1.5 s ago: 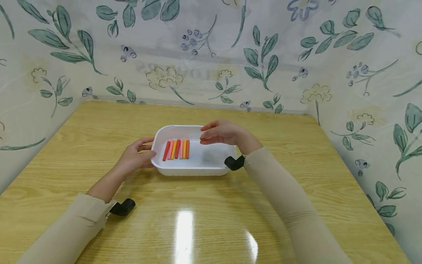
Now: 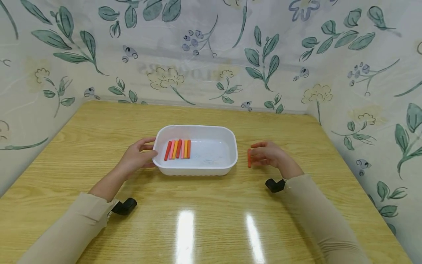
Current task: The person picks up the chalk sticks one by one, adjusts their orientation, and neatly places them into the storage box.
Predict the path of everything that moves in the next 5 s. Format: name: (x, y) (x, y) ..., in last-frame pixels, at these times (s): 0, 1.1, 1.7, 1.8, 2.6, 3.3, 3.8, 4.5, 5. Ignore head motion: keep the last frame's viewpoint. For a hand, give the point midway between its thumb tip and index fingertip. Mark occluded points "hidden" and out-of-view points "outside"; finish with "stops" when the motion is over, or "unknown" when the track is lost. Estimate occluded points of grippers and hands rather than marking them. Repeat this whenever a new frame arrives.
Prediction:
orange chalk stick: (249, 158) (252, 157) (246, 146) (246, 144) (232, 131) (212, 125) (198, 129) (193, 144) (191, 148)
right hand: (239, 149) (239, 152) (235, 141) (235, 139) (221, 127) (201, 123) (187, 129) (182, 146) (183, 147)

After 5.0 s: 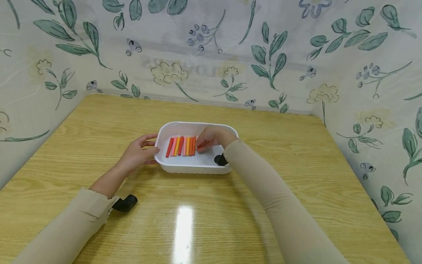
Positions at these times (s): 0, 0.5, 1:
right hand: (186, 145) (188, 131) unknown

